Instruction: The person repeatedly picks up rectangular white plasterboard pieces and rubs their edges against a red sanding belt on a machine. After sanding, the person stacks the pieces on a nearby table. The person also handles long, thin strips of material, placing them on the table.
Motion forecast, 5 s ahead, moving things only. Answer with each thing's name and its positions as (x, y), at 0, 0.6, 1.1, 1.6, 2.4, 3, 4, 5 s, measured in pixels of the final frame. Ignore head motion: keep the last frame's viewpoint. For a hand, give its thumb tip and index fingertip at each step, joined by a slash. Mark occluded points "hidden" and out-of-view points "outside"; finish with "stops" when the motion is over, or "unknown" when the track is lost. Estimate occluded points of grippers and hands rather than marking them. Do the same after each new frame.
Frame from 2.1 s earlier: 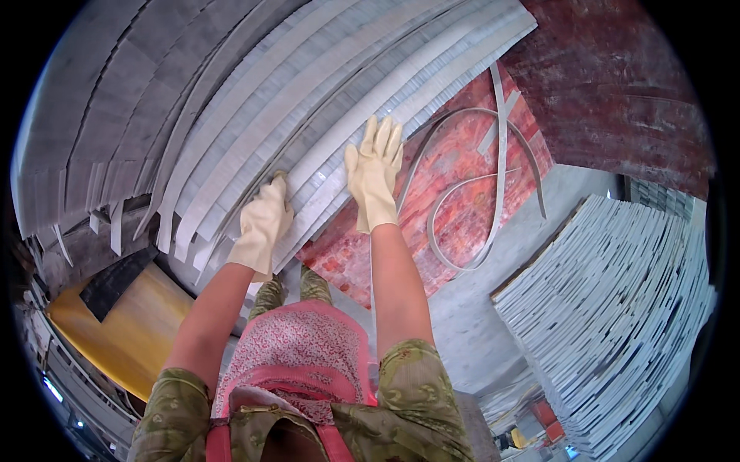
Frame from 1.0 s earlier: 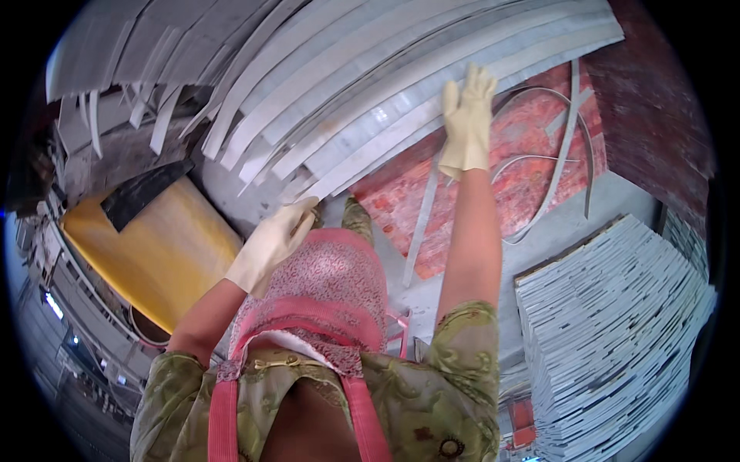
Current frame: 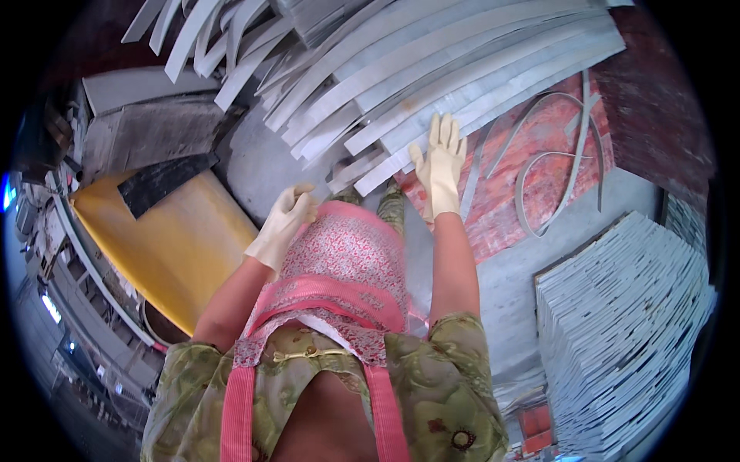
stack of small white rectangular tiles: hidden hidden hidden hidden hidden (159, 334) (154, 332) (143, 310)
left hand: (307, 194)/(311, 189) (256, 191)/(261, 187) (282, 193)/(284, 179) (149, 264)/(147, 252) (161, 317)/(168, 322) (153, 340)/(156, 329) (150, 339)/(150, 326) (135, 312)/(150, 314)
right hand: (413, 146)/(438, 116) (415, 239)/(420, 234) (434, 271)/(429, 268) (410, 208)/(410, 216) (106, 262)/(107, 249) (137, 289)/(124, 284) (142, 326)/(138, 318) (135, 299)/(119, 288)

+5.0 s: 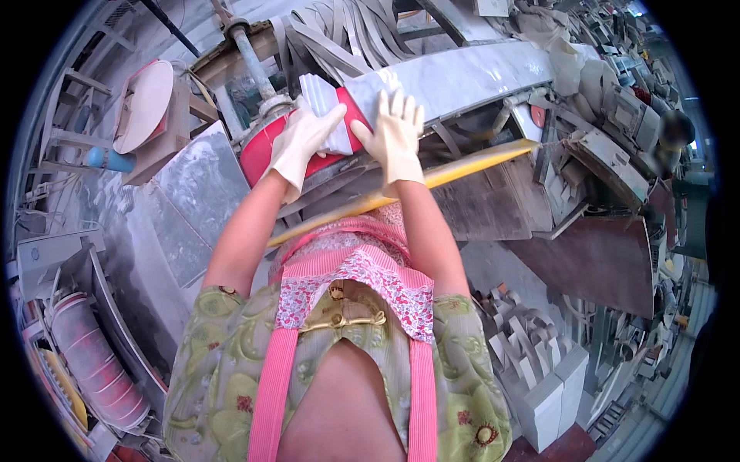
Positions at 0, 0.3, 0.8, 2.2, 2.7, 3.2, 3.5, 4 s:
stack of small white rectangular tiles: (328, 115) (341, 104) (360, 96) (357, 121) (360, 121) (356, 118) (352, 123) (350, 104)
left hand: (341, 109)/(306, 109) (353, 99)/(341, 101) (382, 91)/(340, 86) (381, 93)/(377, 87) (381, 94)/(378, 86) (375, 97)/(375, 85) (368, 100)/(367, 87) (323, 55)/(330, 50)
right hand: (358, 118)/(386, 91) (378, 99)/(383, 100) (389, 108)/(417, 83) (409, 83)/(416, 72) (441, 79)/(441, 83) (424, 82)/(443, 67) (443, 85)/(460, 68) (407, 97)/(400, 102)

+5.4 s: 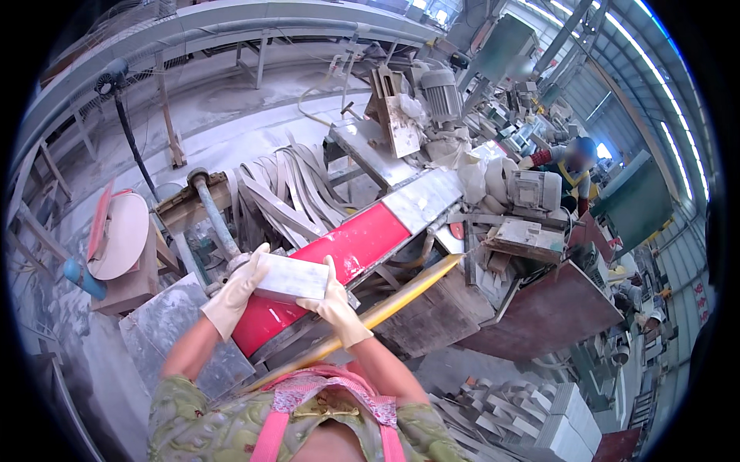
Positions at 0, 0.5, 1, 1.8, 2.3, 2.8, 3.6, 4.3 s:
stack of small white rectangular tiles: (291, 278) (287, 282) (269, 268) outside outside outside outside outside
left hand: (269, 270)/(267, 247) (270, 289)/(271, 254) (264, 294)/(267, 259) outside outside outside outside outside
right hand: (297, 302)/(327, 258) (302, 309)/(308, 270) (285, 305)/(296, 278) outside outside outside outside outside

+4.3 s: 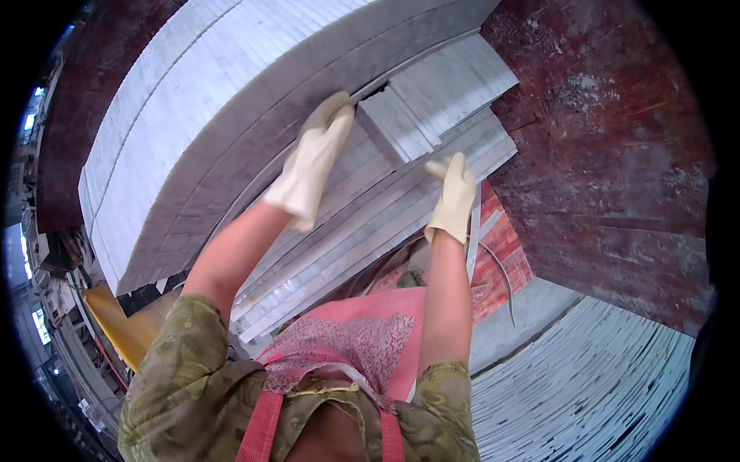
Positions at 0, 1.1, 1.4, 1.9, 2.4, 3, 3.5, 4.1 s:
left hand: (353, 117)/(346, 108) (315, 204)/(317, 175) (316, 206)/(317, 177) (311, 202)/(316, 174) (301, 196)/(307, 169) (307, 201)/(312, 172) (313, 205)/(316, 178) (317, 205)/(319, 179)
right hand: (459, 150)/(440, 158) (459, 151)/(471, 150) (439, 151)/(443, 160) (412, 202)/(424, 194) (356, 251)/(353, 260) (383, 228)/(403, 213) (419, 122)/(453, 107) (395, 111)/(416, 92)

